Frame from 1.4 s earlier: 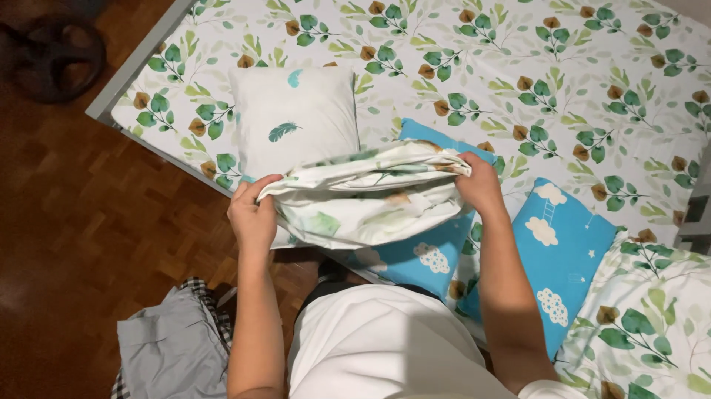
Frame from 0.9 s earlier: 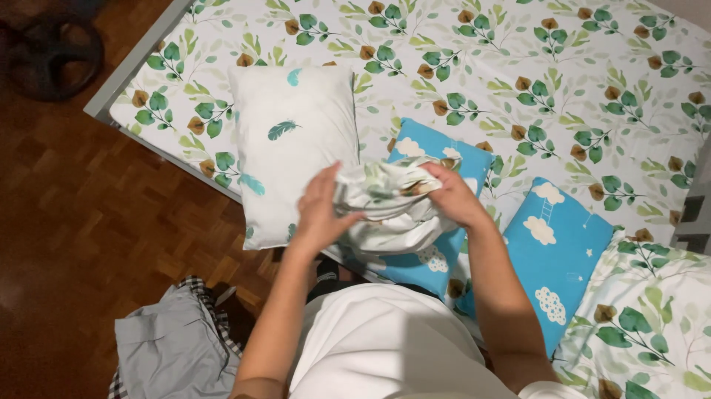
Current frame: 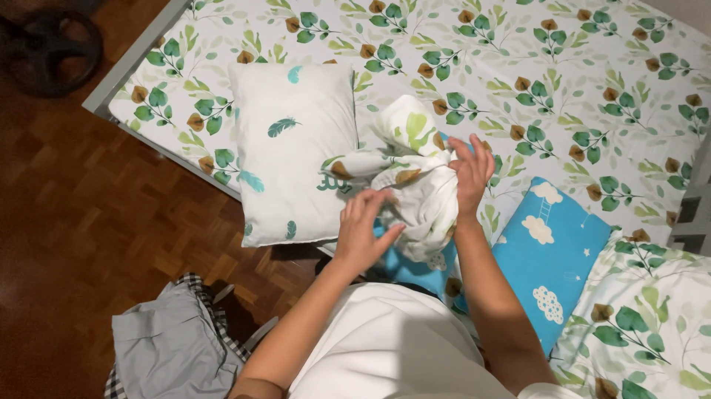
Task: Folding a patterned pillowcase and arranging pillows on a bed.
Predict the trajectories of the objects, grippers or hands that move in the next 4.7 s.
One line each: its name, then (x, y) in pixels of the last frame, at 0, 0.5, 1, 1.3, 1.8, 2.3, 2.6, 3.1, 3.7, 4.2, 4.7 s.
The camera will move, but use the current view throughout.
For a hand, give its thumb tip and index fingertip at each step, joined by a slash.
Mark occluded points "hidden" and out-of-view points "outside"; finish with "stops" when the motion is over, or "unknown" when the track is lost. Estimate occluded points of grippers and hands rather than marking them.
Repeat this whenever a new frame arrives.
white leaf-patterned pillowcase: (413, 183) (417, 204) (420, 190) (425, 184) (408, 211) (387, 223) (390, 209) (398, 196) (395, 199) (416, 186) (416, 172)
left hand: (404, 228)/(390, 192) (429, 241)/(414, 193) (425, 241)/(403, 165) (431, 247)/(396, 179) (362, 209)/(371, 201) (341, 209)/(348, 213) (334, 194)/(348, 211) (386, 215)/(371, 176) (361, 205)/(362, 211) (338, 220)/(336, 212) (398, 209)/(393, 198)
right hand: (437, 159)/(448, 169) (429, 163)/(435, 165) (447, 160)/(456, 158) (473, 146)/(475, 148) (465, 185)/(458, 172) (467, 168)/(468, 153) (465, 166)/(459, 158) (406, 185)/(402, 165) (433, 166)/(436, 158) (465, 157)/(468, 171) (420, 163)/(430, 173)

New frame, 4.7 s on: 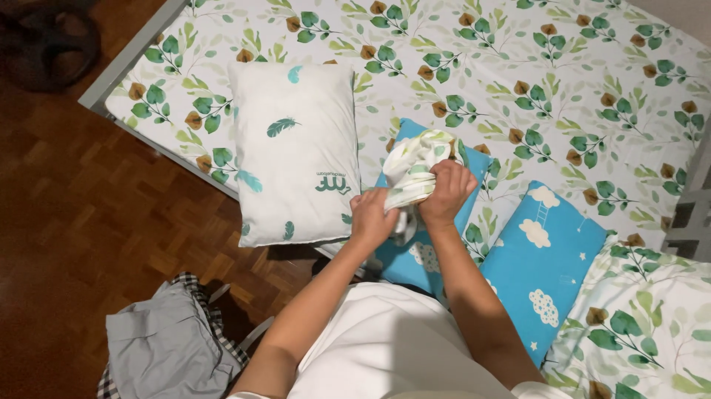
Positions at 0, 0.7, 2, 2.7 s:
white leaf-patterned pillowcase: (416, 172) (412, 184) (401, 222) (399, 221)
left hand: (397, 209)/(392, 198) (382, 174)/(383, 179) (373, 207)/(377, 209) (380, 203)/(384, 197)
right hand: (420, 163)/(430, 173) (428, 174)/(430, 173) (444, 196)/(434, 188) (429, 193)/(422, 183)

